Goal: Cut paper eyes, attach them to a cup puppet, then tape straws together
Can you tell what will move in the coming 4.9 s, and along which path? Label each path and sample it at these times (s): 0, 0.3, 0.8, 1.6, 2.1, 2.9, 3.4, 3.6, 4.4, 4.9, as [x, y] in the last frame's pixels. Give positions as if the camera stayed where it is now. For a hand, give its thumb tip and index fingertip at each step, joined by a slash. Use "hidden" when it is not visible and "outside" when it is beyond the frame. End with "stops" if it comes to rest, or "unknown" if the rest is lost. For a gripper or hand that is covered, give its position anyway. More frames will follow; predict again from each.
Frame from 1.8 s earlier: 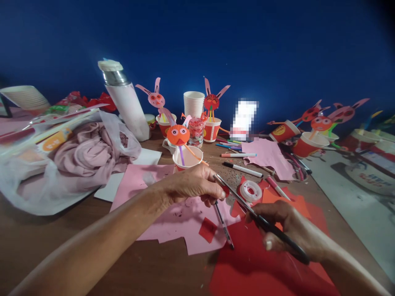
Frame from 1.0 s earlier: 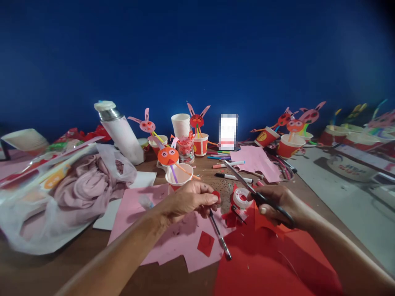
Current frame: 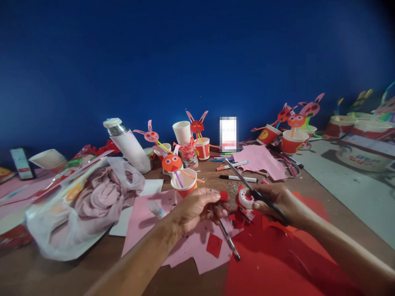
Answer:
black-handled scissors: [254, 193] [250, 193] [247, 200] [251, 197] [243, 208] [239, 210] stops
small red paper circle: [223, 196] [227, 215] [227, 210] [229, 202] [220, 191] [222, 194] stops
left hand: [221, 197]/[226, 202] [227, 213]/[228, 222] [242, 223]/[242, 232] [231, 205]/[226, 204] [221, 195]/[218, 194] [223, 198]/[219, 194] [224, 199]/[219, 196] [223, 199]/[219, 196] [223, 199]/[222, 197] [224, 201]/[224, 199]
right hand: [249, 205]/[249, 202] [247, 216]/[244, 199] [242, 222]/[242, 206] [241, 211]/[241, 201] [241, 221]/[236, 213] [238, 226]/[232, 215] [237, 225]/[235, 221] [237, 226]/[235, 222] [243, 226]/[239, 223] [244, 229]/[234, 221]

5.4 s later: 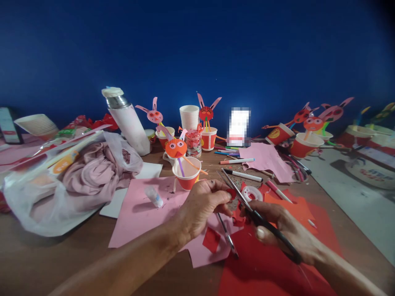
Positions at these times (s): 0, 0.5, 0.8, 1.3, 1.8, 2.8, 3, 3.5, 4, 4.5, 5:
black-handled scissors: [250, 210] [266, 187] [273, 183] [277, 179] [280, 168] [267, 182] [267, 183] [283, 165] [251, 185] [254, 187] [257, 186]
small red paper circle: [231, 194] [229, 188] [226, 189] [202, 192] [198, 201] hidden hidden [198, 227] stops
red paper square: [212, 239] [212, 239] [212, 239] [212, 239] [212, 239] [212, 239] [213, 243] [230, 197] [230, 206] [234, 212] [235, 207]
left hand: [232, 197]/[232, 196] [227, 190]/[227, 187] [224, 191]/[225, 187] [204, 194]/[200, 189] [196, 199]/[200, 195] [209, 246]/[215, 244] [208, 246]/[214, 245] [230, 195]/[225, 194] [230, 205]/[224, 206] [239, 215]/[233, 216] [222, 194]/[227, 206]
right hand: [254, 230]/[241, 221] [265, 196]/[257, 200] [268, 188]/[261, 187] [270, 185]/[263, 180] [269, 172]/[269, 170] [260, 190]/[259, 176] [259, 192]/[258, 178] [276, 177]/[263, 166] [239, 204]/[241, 187] [244, 206]/[245, 191] [245, 201]/[244, 190]

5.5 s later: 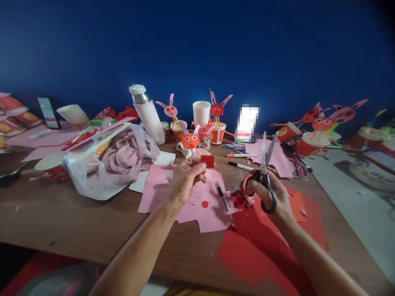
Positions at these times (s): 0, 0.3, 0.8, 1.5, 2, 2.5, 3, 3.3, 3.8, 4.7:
black-handled scissors: [264, 173] [249, 184] [234, 192] [229, 195] [230, 196] [232, 196] stops
red paper square: [207, 162] [212, 167] [214, 169] [219, 178] stops
left hand: [209, 166]/[203, 167] [213, 173]/[209, 171] [215, 176]/[209, 175] [220, 185]/[217, 183] [222, 184]/[219, 184] [221, 185]/[216, 185] stops
right hand: [250, 182]/[251, 175] [243, 195]/[239, 187] [234, 210]/[227, 200] [228, 212]/[221, 198] [229, 209]/[225, 205] [230, 211]/[224, 202] [230, 211]/[225, 203] [228, 211]/[226, 205] [229, 212]/[227, 206] [231, 213]/[229, 208]

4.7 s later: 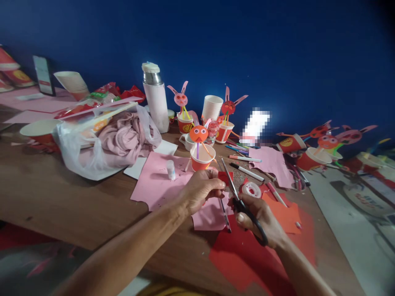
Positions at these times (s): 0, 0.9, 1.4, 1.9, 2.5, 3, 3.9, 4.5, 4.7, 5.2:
right hand: [235, 216]/[230, 209] [237, 219]/[230, 211] [235, 219]/[231, 211] [237, 214]/[232, 206] [234, 216]/[230, 208] [234, 218]/[229, 210] [232, 223]/[228, 212] [236, 210]/[232, 204] [238, 207]/[232, 203] [235, 210]/[230, 205]

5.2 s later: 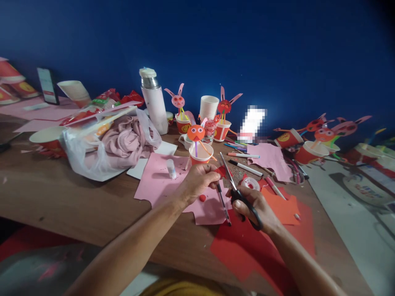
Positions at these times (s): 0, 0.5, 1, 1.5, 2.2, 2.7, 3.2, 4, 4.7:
right hand: [232, 202]/[228, 199] [232, 205]/[228, 201] [233, 206]/[229, 203] [234, 208]/[228, 204] [234, 211]/[230, 207] [233, 201]/[228, 197] [231, 207]/[228, 201] [231, 208]/[228, 204] [232, 211]/[227, 204]

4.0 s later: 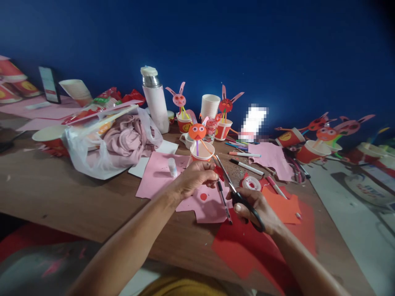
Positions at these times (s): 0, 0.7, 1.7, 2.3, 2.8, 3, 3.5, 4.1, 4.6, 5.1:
left hand: [218, 177]/[213, 177] [218, 180]/[215, 179] [223, 174]/[222, 176] [224, 170]/[223, 175] [222, 174]/[219, 177] [222, 174]/[219, 178] [220, 175]/[217, 178] [216, 178]/[216, 179] [216, 179]/[216, 181] [227, 176]/[224, 180]

